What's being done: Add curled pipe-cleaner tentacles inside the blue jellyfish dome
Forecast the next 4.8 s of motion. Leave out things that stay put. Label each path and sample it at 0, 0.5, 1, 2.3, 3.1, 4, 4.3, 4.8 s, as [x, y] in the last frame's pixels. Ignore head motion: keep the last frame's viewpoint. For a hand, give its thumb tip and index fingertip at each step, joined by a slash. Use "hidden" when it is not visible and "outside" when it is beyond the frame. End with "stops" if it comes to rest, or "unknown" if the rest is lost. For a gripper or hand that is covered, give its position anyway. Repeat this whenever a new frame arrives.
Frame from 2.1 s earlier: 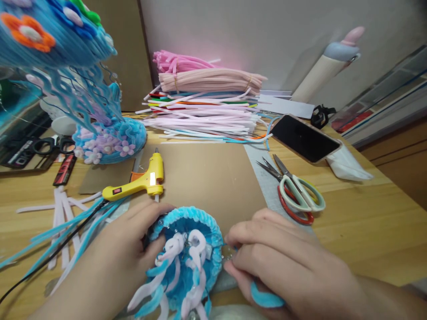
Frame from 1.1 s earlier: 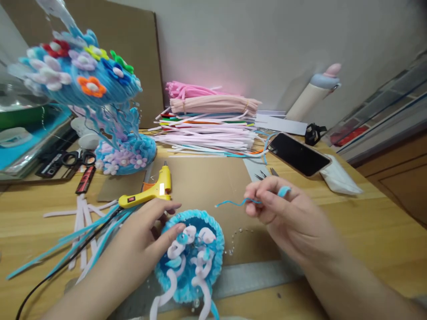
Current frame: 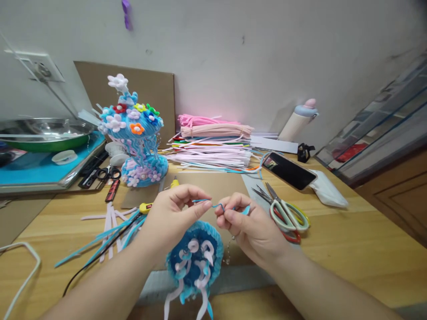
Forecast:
curled blue pipe cleaner: [221, 207] [224, 228] [234, 230] [231, 200] [222, 210] [216, 212] stops
yellow hot glue gun: [173, 186] [173, 186] [173, 186] [150, 186] [159, 211] [158, 212] [158, 212] [158, 216]
left hand: [213, 201]/[208, 199] [219, 208]/[217, 213] [191, 195]/[188, 183] [154, 191]/[154, 198] [156, 211]/[163, 225] [158, 213]/[161, 229] [156, 213]/[162, 225] [157, 217]/[162, 228]
right hand: [225, 216]/[230, 215] [223, 209]/[220, 209] [228, 211]/[228, 209] [223, 198]/[221, 199] [224, 207]/[220, 210] [222, 211]/[220, 213] stops

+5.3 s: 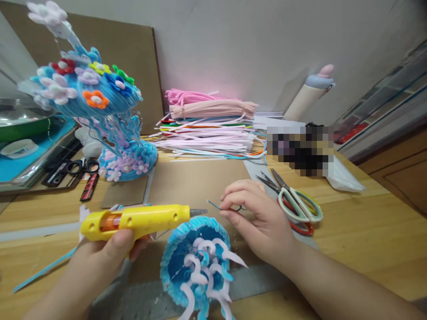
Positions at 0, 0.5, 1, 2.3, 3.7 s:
blue pipe-cleaner jellyfish dome: [196, 262] [196, 262] [196, 262] [178, 223] [202, 228]
curled blue pipe cleaner: [223, 209] [220, 214] [237, 181] [286, 278] [273, 257]
yellow hot glue gun: [138, 221] [135, 219] [155, 193] [149, 197] [149, 197]
left hand: [135, 222]/[145, 233] [135, 219]/[149, 228] [152, 202]/[154, 192] [167, 211]/[177, 204] [178, 209]/[178, 198]
right hand: [223, 207]/[223, 213] [218, 215]/[219, 219] [237, 187]/[239, 186] [284, 277]/[306, 286] [278, 225]/[275, 239]

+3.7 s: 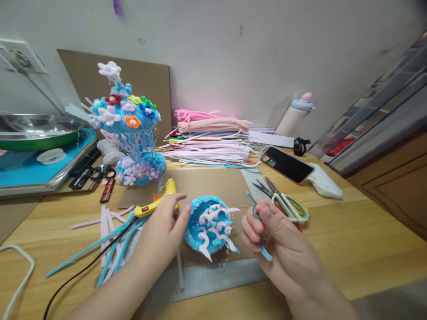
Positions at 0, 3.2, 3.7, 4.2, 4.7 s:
curled blue pipe cleaner: [259, 227] [249, 219] [232, 220] [225, 223] [223, 221]
left hand: [189, 205]/[187, 198] [209, 264]/[211, 213] stops
right hand: [260, 205]/[261, 218] [260, 218]/[262, 225] [241, 222]/[236, 225] [233, 222]/[227, 225] [232, 219]/[224, 222]

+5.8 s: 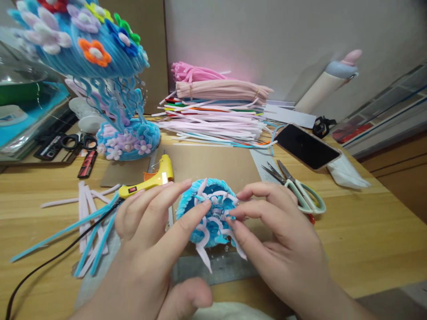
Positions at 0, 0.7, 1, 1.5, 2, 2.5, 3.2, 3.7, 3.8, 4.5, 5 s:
curled blue pipe cleaner: [230, 216] [230, 217] [230, 216] [231, 220] [229, 226] [228, 228] [229, 227] [227, 230] [227, 230] [229, 227] [229, 226]
left hand: [210, 290]/[211, 208] [212, 291]/[213, 208] [212, 289]/[214, 208] [216, 286]/[219, 215] [180, 254]/[198, 217] [174, 223]/[182, 189] [180, 218]/[189, 193] [179, 218]/[182, 188] [179, 218]/[182, 188] [180, 216]/[190, 205] [159, 230]/[168, 232]
right hand: [240, 213]/[233, 220] [242, 214]/[234, 222] [242, 214]/[233, 221] [244, 220]/[236, 229] [240, 224]/[234, 232] [237, 227]/[234, 235] [235, 227]/[232, 232] [232, 227]/[234, 242] [232, 227]/[233, 242] [233, 225]/[235, 242] [235, 222]/[236, 241]

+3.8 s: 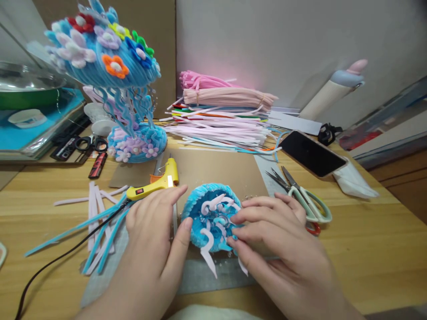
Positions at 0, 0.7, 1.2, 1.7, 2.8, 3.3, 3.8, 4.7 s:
curled blue pipe cleaner: [232, 235] [234, 231] [234, 231] [234, 231] [234, 231] [234, 230] [231, 225] [229, 226]
left hand: [185, 220]/[189, 191] [186, 218]/[196, 208] [166, 232]/[175, 234] [168, 230]/[178, 232] [170, 230]/[179, 233] [169, 230]/[179, 234] [171, 228]/[180, 230] [171, 228]/[184, 225]
right hand: [237, 231]/[238, 246] [238, 229]/[240, 247] [240, 227]/[241, 245] [240, 228]/[242, 247] [240, 228]/[242, 247] [241, 229]/[242, 243] [236, 234]/[239, 224] [238, 226]/[235, 234]

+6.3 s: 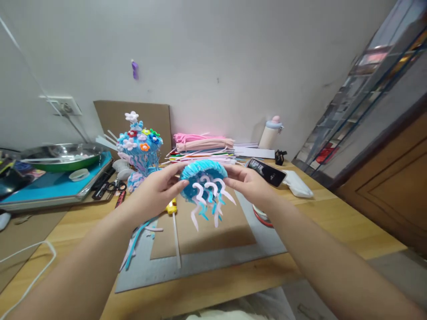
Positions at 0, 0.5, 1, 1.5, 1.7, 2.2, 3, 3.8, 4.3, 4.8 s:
blue pipe-cleaner jellyfish dome: [204, 180] [214, 148] [218, 161] [223, 109] [221, 106] [220, 81] [218, 76] [214, 95] [218, 94] [221, 88]
left hand: [191, 180]/[196, 165] [172, 156]/[200, 135] [171, 169]/[191, 148] [170, 138]/[163, 83] [139, 131]/[153, 113] [164, 149]/[157, 147] [201, 179]/[199, 180] [213, 178]/[209, 175] [216, 188]/[213, 181] [180, 186]/[189, 187]
right hand: [219, 179]/[212, 168] [239, 166]/[238, 140] [257, 201]/[202, 132] [258, 153]/[213, 87] [240, 142]/[213, 85] [242, 120]/[213, 59] [250, 120]/[207, 58] [243, 133]/[204, 77] [235, 126]/[211, 74] [236, 123]/[213, 70]

